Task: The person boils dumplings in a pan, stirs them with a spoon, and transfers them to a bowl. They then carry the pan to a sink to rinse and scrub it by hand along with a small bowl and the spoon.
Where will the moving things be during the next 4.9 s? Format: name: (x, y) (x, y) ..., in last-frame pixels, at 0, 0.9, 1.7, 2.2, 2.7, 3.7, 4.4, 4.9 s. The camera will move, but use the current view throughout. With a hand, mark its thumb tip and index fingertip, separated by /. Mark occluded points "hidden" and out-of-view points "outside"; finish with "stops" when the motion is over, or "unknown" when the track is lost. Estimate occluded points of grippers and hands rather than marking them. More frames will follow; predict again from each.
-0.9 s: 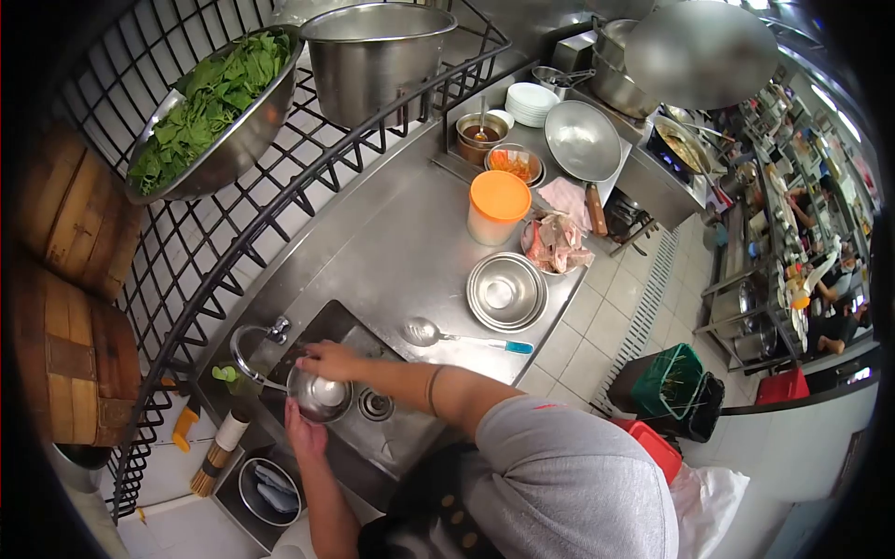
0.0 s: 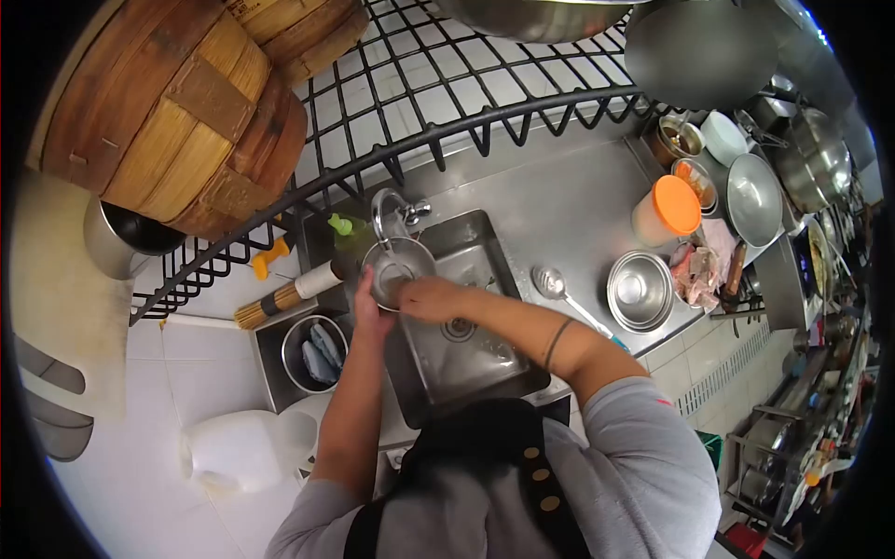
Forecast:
small stainless steel bowl: (399, 271) (413, 273) hidden hidden (429, 289) (423, 292) (442, 295) (410, 307)
left hand: (375, 266)/(389, 262) (368, 265)/(394, 264) (424, 283)/(427, 259) (399, 263)/(417, 256) (397, 275)/(414, 269) (378, 297)/(412, 290) (415, 297)/(438, 283) (393, 321)/(407, 314)
right hand: (404, 298)/(402, 286) (409, 319)/(398, 300) (434, 287)/(435, 274) (427, 304)/(424, 273) (434, 266)/(435, 260) (393, 330)/(402, 313) (434, 250)/(435, 241) (427, 256)/(427, 244)

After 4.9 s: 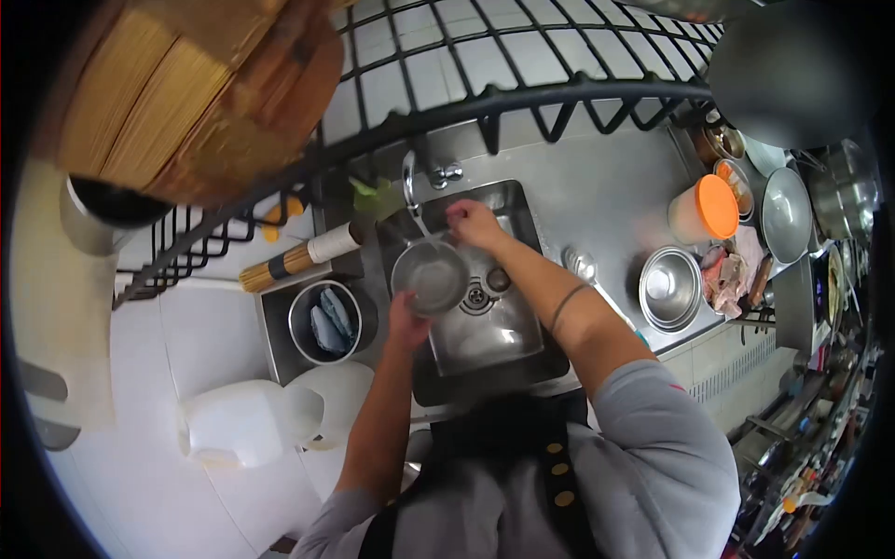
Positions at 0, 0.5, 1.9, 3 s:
small stainless steel bowl: (429, 277) (434, 361) (442, 378) (452, 244)
left hand: (410, 291)/(424, 284) (418, 381)/(402, 350) (419, 395)/(410, 363) (425, 263)/(439, 226)
right hand: (453, 224)/(453, 211) (463, 288)/(458, 278) (445, 207)/(437, 204) (452, 176)/(450, 156)

